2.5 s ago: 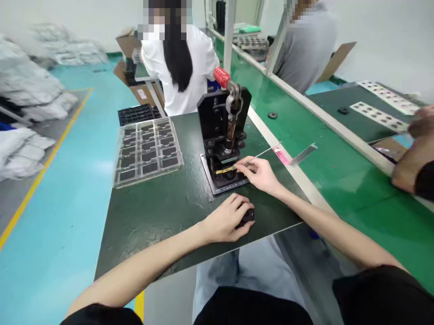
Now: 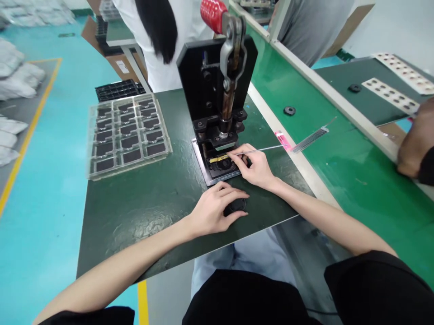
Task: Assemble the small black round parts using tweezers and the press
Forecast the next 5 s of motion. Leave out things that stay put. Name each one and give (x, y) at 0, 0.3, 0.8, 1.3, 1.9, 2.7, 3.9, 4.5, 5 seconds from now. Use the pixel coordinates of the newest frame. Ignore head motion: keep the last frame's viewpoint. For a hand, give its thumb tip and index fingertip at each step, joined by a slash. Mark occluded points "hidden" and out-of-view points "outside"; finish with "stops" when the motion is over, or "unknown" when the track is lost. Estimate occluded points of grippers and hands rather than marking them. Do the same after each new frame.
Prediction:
thin metal tweezers: (258, 151) (258, 150) (270, 147) (268, 177) (273, 182) (295, 169) (265, 168) (269, 177) (257, 187)
left hand: (248, 212)/(248, 197) (249, 218)/(244, 189) (238, 216)/(239, 192) (239, 215)/(235, 180) (239, 216)/(232, 185) (240, 214)/(230, 190) stops
right hand: (231, 154)/(228, 157) (231, 154)/(228, 157) (239, 149)/(235, 153) (243, 190)/(246, 196) (244, 192)/(244, 196) (259, 179)/(252, 183) (252, 177)/(254, 158) (247, 189)/(247, 193) (243, 194)/(242, 199)

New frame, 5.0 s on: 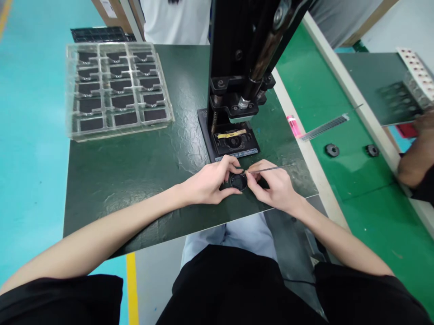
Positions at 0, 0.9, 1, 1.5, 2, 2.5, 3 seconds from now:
thin metal tweezers: (266, 169) (361, 157) (415, 173) (286, 157) (275, 162) (275, 160) (268, 163)
right hand: (250, 176)/(248, 180) (305, 157)/(302, 159) (350, 161)/(342, 161) (254, 171)/(257, 176) (251, 171)/(253, 175) (250, 170)/(252, 175) (246, 173)/(248, 179)

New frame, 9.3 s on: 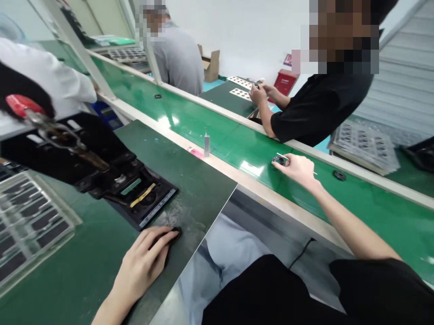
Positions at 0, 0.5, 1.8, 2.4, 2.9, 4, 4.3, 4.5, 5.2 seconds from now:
thin metal tweezers: (297, 164) (270, 174) (246, 184) (189, 201) (189, 203) (186, 206) (181, 217) (174, 225) (199, 231)
small black round part: (281, 161) (197, 240) stops
small black round part: (171, 235) (180, 240) (177, 239) (172, 236) (170, 237) (170, 239) (168, 240) (165, 242) (170, 241)
left hand: (167, 242)/(177, 235) (183, 248)/(183, 232) (191, 242)/(173, 227) (180, 242)/(167, 228) (180, 242)/(163, 229) (180, 241)/(161, 230) (180, 241)/(160, 231) (177, 241)/(157, 233) (180, 244)/(166, 233)
right hand: (271, 163)/(279, 164) (261, 172)/(253, 171) (226, 193)/(222, 194) (172, 222)/(175, 222) (174, 223)/(175, 228) (172, 226)/(171, 231) (169, 228)/(169, 234) (168, 228)/(170, 233) (192, 208)/(177, 207)

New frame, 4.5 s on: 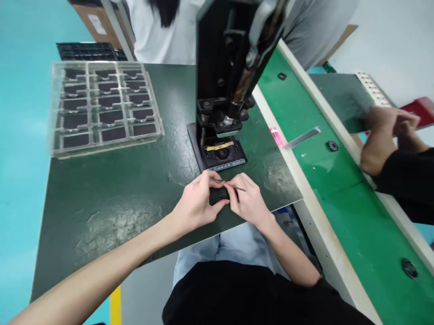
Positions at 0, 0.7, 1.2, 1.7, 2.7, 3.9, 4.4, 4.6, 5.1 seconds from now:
thin metal tweezers: (235, 187) (259, 212) (244, 197) (275, 201) (259, 181) hidden (358, 214) stops
small black round part: (219, 194) (224, 197) (233, 193) (235, 196) (226, 197) (226, 197) (225, 152) (226, 151) (230, 152)
left hand: (226, 200)/(220, 183) (230, 206)/(226, 188) (236, 212)/(233, 220) (235, 219)/(236, 214) (230, 207)/(228, 187) (230, 206)/(226, 185) (229, 159)/(219, 140) (229, 157)/(220, 140) (224, 155)/(212, 137)
right hand: (229, 185)/(226, 191) (263, 186)/(252, 175) (251, 187)/(238, 168) (261, 203)/(251, 208) (245, 184)/(241, 188) unknown

